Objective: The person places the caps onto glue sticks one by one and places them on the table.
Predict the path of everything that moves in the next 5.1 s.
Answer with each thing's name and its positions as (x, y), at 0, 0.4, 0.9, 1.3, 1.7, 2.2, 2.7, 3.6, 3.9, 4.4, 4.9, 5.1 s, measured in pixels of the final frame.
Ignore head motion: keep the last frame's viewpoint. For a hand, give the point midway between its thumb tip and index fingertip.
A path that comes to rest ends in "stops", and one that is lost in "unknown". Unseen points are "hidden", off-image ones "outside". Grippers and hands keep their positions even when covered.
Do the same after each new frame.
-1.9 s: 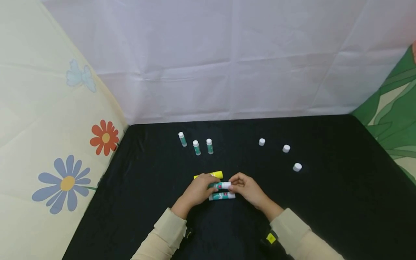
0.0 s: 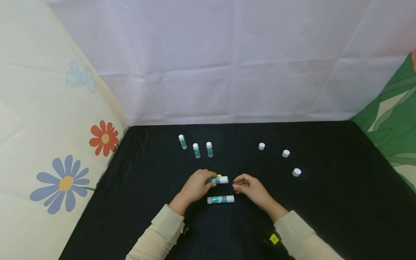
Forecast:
green and white glue stick: (216, 181) (212, 177) (206, 171) (202, 168) (198, 168) (197, 168) (197, 170) stops
left hand: (226, 181) (220, 177) (215, 172) (210, 169) (207, 168) (206, 169) (206, 171) (205, 170) (201, 167) (194, 162) (190, 159) (188, 159)
right hand: (242, 185) (254, 184) (269, 181) (281, 179) (286, 179) (293, 179) (298, 179) (304, 176) (304, 175) (306, 175) stops

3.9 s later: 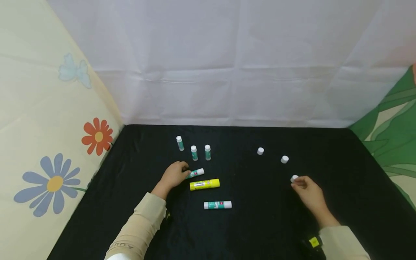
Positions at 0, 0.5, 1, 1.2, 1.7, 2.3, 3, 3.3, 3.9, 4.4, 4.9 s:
left hand: (198, 170) (191, 164) (187, 162) (186, 161) (184, 157) (185, 149) (187, 144) (187, 144) (188, 145) (187, 146) (185, 149)

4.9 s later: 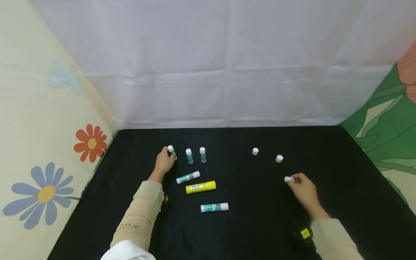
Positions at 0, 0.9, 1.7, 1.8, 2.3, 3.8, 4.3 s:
green and white glue stick: (172, 153) (170, 158) (172, 161) (175, 162) (180, 162) (189, 170) (193, 171)
white glue stick cap: (289, 180) (286, 181) (281, 182) (279, 182) (277, 181) (266, 180) (262, 180)
left hand: (181, 152) (180, 158) (184, 159) (186, 160) (191, 161) (201, 168) (204, 170)
right hand: (300, 180) (297, 181) (291, 182) (290, 182) (287, 181) (275, 180) (271, 180)

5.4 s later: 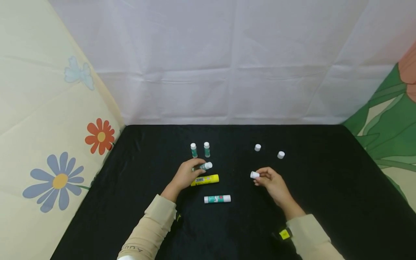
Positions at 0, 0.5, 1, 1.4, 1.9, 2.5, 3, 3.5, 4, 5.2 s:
green and white glue stick: (202, 168) (204, 169) (206, 171) (208, 172) (209, 173) (211, 174) (213, 176) (215, 179) (218, 181) (220, 183)
white glue stick cap: (255, 176) (252, 175) (251, 176) (249, 176) (248, 178) (245, 179) (244, 179) (243, 180) (241, 182) (238, 184)
left hand: (214, 168) (217, 170) (219, 171) (221, 173) (221, 174) (224, 176) (225, 177) (227, 180) (230, 182) (232, 185)
right hand: (264, 175) (261, 176) (261, 176) (259, 177) (258, 179) (256, 180) (254, 181) (253, 182) (252, 183) (248, 185)

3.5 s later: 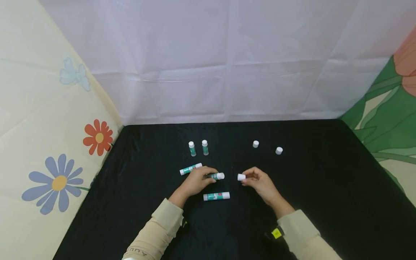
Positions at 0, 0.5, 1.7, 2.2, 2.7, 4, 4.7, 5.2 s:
green and white glue stick: (214, 176) (216, 178) (218, 180) (219, 182) (220, 182) (221, 183) stops
white glue stick cap: (241, 177) (240, 179) (237, 181) (236, 181) (235, 182) (233, 182) stops
left hand: (226, 178) (228, 179) (231, 182) (231, 183) (233, 184) (233, 185) stops
right hand: (252, 179) (250, 180) (246, 182) (246, 183) (245, 184) (244, 186) stops

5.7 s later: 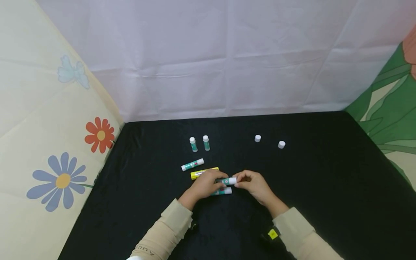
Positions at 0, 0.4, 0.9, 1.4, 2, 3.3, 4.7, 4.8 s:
green and white glue stick: (224, 181) (224, 181) (224, 182) (223, 184) (228, 192) (230, 207) stops
white glue stick cap: (233, 180) (233, 181) (232, 181) (232, 183) (238, 192) (240, 207) stops
left hand: (236, 183) (237, 183) (236, 184) (235, 186) (240, 195) (240, 210) (235, 192) (233, 188)

